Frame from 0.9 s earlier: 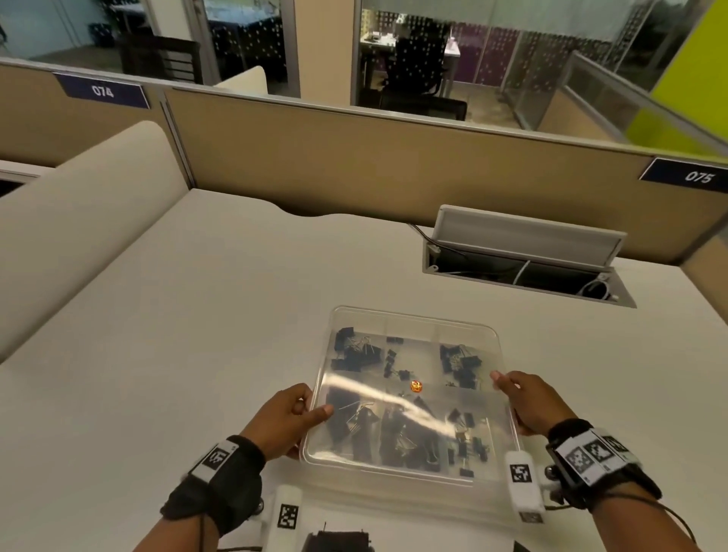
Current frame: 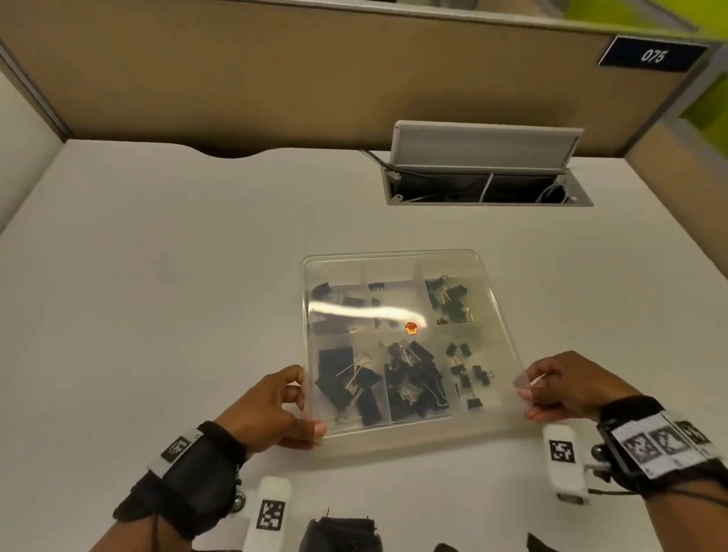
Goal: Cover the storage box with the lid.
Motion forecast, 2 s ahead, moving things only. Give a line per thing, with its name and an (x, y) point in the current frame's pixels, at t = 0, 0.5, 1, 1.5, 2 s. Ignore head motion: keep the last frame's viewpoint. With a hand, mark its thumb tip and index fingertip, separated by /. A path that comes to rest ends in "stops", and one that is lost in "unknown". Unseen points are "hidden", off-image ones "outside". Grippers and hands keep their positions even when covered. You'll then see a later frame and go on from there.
left hand: (323, 432)/(313, 395) (334, 353)/(294, 241) (339, 382)/(326, 271) (352, 370)/(330, 275) (317, 369)/(291, 344)
right hand: (525, 398)/(522, 391) (495, 347)/(500, 250) (463, 333)/(470, 247) (469, 341)/(474, 256) (468, 362)/(456, 341)

